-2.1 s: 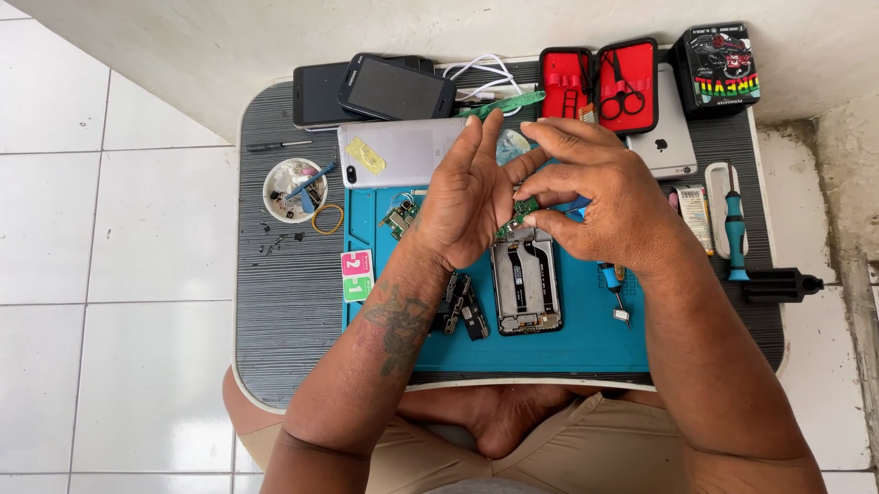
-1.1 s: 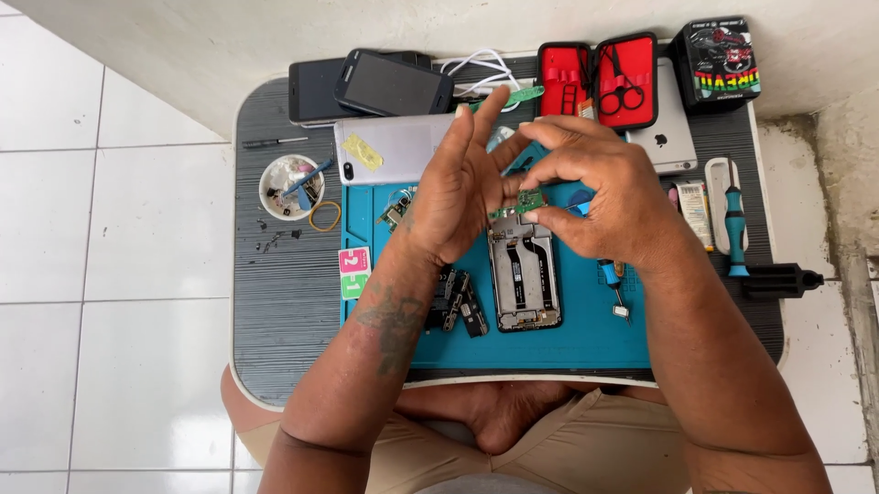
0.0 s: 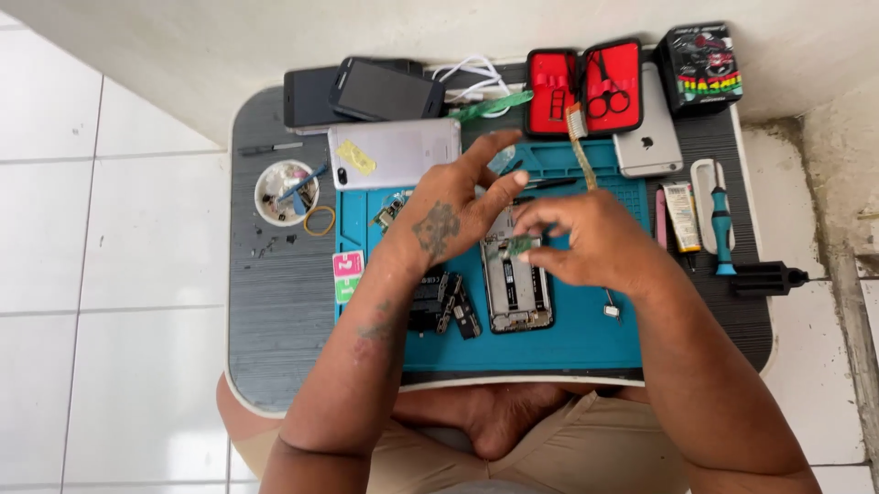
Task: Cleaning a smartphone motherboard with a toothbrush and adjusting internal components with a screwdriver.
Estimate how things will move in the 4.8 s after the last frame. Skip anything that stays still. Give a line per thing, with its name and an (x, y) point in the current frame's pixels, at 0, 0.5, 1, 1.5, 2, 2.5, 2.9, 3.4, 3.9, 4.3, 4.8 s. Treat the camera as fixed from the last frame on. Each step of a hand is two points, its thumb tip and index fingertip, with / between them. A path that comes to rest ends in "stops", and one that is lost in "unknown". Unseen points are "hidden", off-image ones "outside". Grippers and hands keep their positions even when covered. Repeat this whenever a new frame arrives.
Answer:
small green circuit board: (519, 247) (513, 247) (530, 200) (533, 221) (544, 284) (543, 291) (550, 299) (552, 283) stops
opened smartphone chassis: (516, 272) (519, 270) (535, 230) (536, 230) (537, 228) (536, 230) (537, 229) stops
left hand: (523, 174)/(520, 133) (530, 173)/(541, 150) (504, 145)/(530, 130) (517, 155)/(537, 138) (533, 161)/(540, 137) (535, 167)/(539, 141) (539, 170)/(541, 142) (542, 172)/(544, 143) (554, 186)/(548, 146) (562, 193)/(553, 153) (562, 195)/(554, 152)
right hand: (531, 258)/(516, 233) (522, 257)/(515, 234) (536, 212)/(534, 186) (541, 228)/(535, 203) (546, 293)/(546, 276) (554, 298)/(552, 284) (558, 304)/(554, 292) (562, 289)/(558, 275) (557, 284)/(557, 274) (557, 287)/(554, 278) (560, 290)/(556, 278)

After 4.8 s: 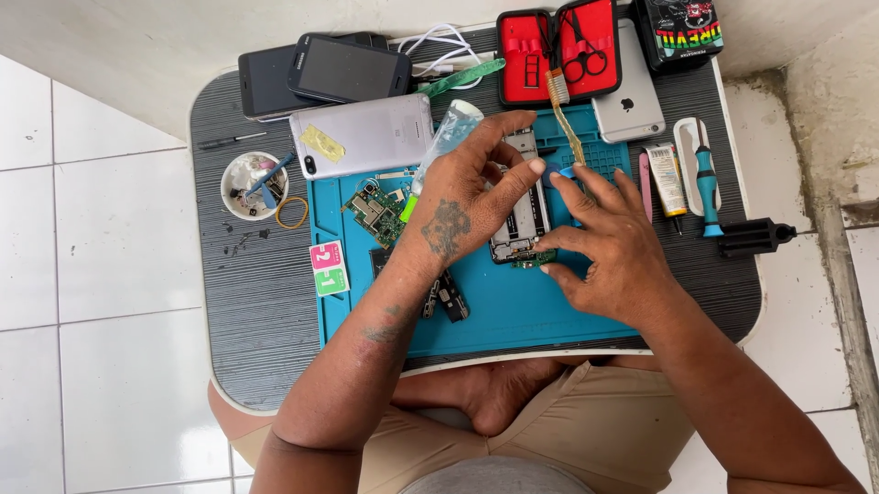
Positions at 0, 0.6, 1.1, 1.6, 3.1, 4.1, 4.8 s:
left hand: (540, 164)/(531, 119) (546, 170)/(536, 122) (549, 173)/(537, 125) (548, 175)/(539, 125) (529, 253)/(519, 251) (537, 251)/(523, 250) (527, 252)/(513, 255)
right hand: (547, 265)/(542, 252) (546, 254)/(546, 250) (542, 251)/(545, 250) (543, 240)/(534, 237) (551, 231)/(542, 231) (553, 243)/(544, 235) (555, 237)/(545, 232)

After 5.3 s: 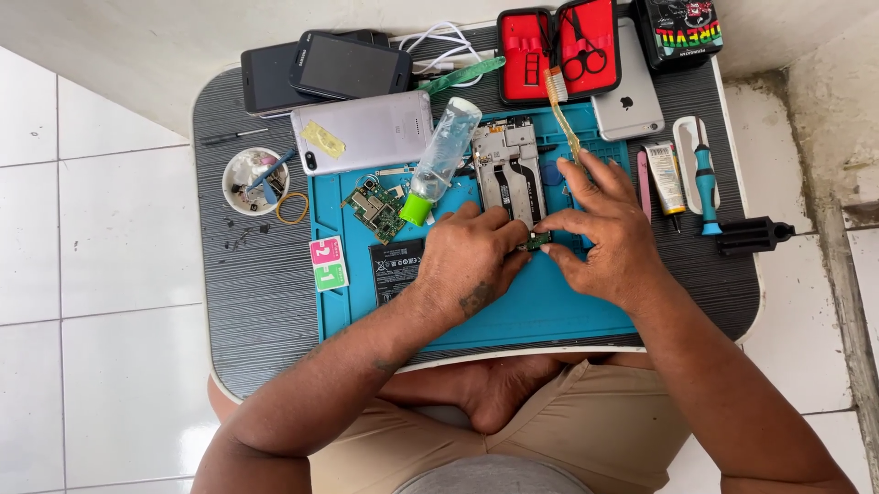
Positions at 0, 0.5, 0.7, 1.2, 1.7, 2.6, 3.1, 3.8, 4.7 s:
right hand: (550, 245)/(540, 229) (549, 245)/(541, 227) (550, 244)/(540, 225) (568, 233)/(548, 244) (549, 251)/(544, 240) (583, 229)/(565, 227) (576, 229)/(561, 225) (573, 230)/(560, 226) (565, 233)/(561, 224)

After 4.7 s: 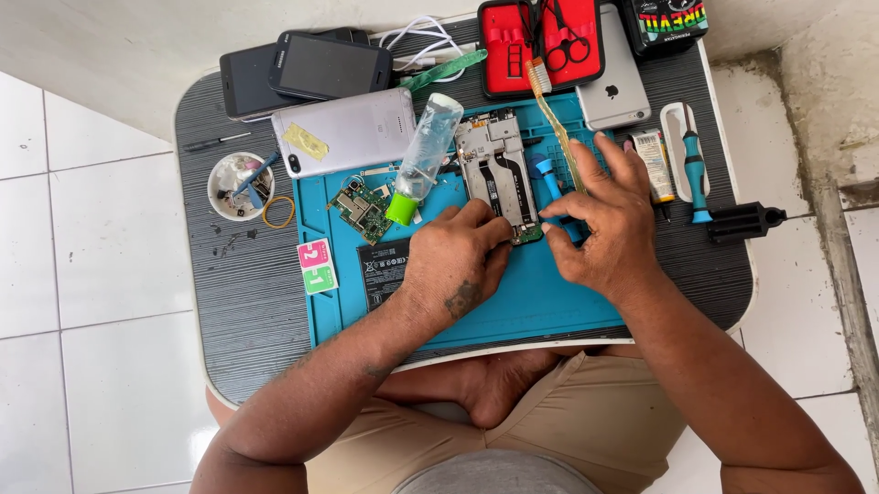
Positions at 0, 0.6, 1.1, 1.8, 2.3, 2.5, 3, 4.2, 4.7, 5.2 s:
right hand: (553, 227)/(549, 218) (548, 226)/(548, 220) (548, 233)/(546, 227) (541, 238)/(540, 235) (540, 239)/(539, 233) (542, 236)/(540, 232) (556, 222)/(549, 216) (539, 237)/(536, 239) stops

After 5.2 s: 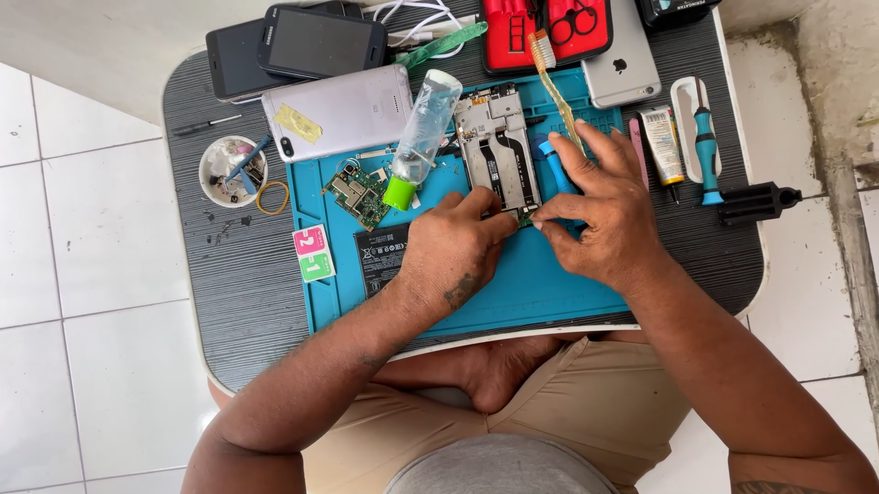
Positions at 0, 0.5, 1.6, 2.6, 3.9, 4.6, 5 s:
right hand: (543, 217)/(539, 218) (542, 217)/(538, 218) (558, 202)/(548, 201) (554, 212)/(545, 213) (541, 217)/(542, 212) (541, 215)/(543, 211) (532, 212)/(537, 206)

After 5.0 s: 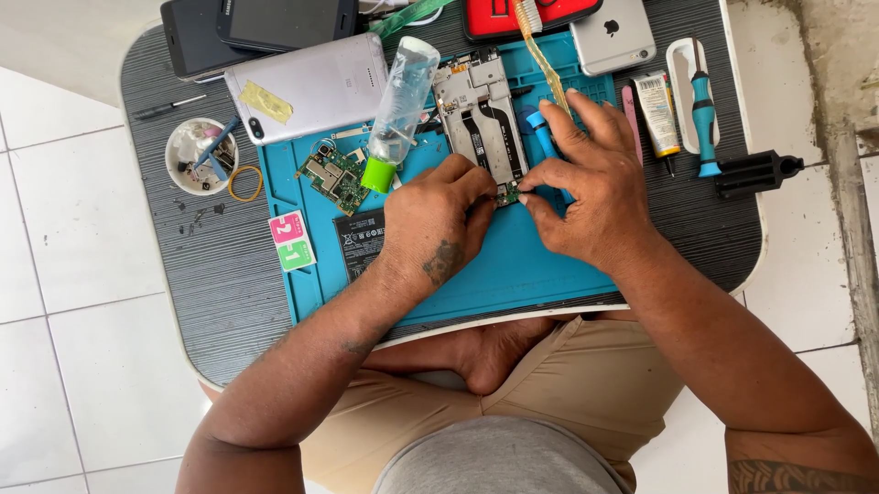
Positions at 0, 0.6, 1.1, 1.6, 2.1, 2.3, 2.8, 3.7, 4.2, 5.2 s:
left hand: (491, 194)/(489, 192) (488, 201)/(507, 194) (499, 202)/(505, 198) (499, 200)/(494, 201) (498, 202)/(506, 200) (491, 202)/(498, 204) (489, 203)/(500, 202) (503, 206)/(502, 177) (503, 207)/(503, 176) (508, 211)/(517, 183)
right hand: (520, 189)/(525, 183) (555, 174)/(547, 171) (528, 189)/(531, 184) (520, 186)/(523, 185) (520, 183)/(522, 185) (519, 185)/(524, 188) (519, 184)/(521, 186) (523, 184)/(525, 173) (532, 176)/(525, 174) (551, 164)/(536, 167)

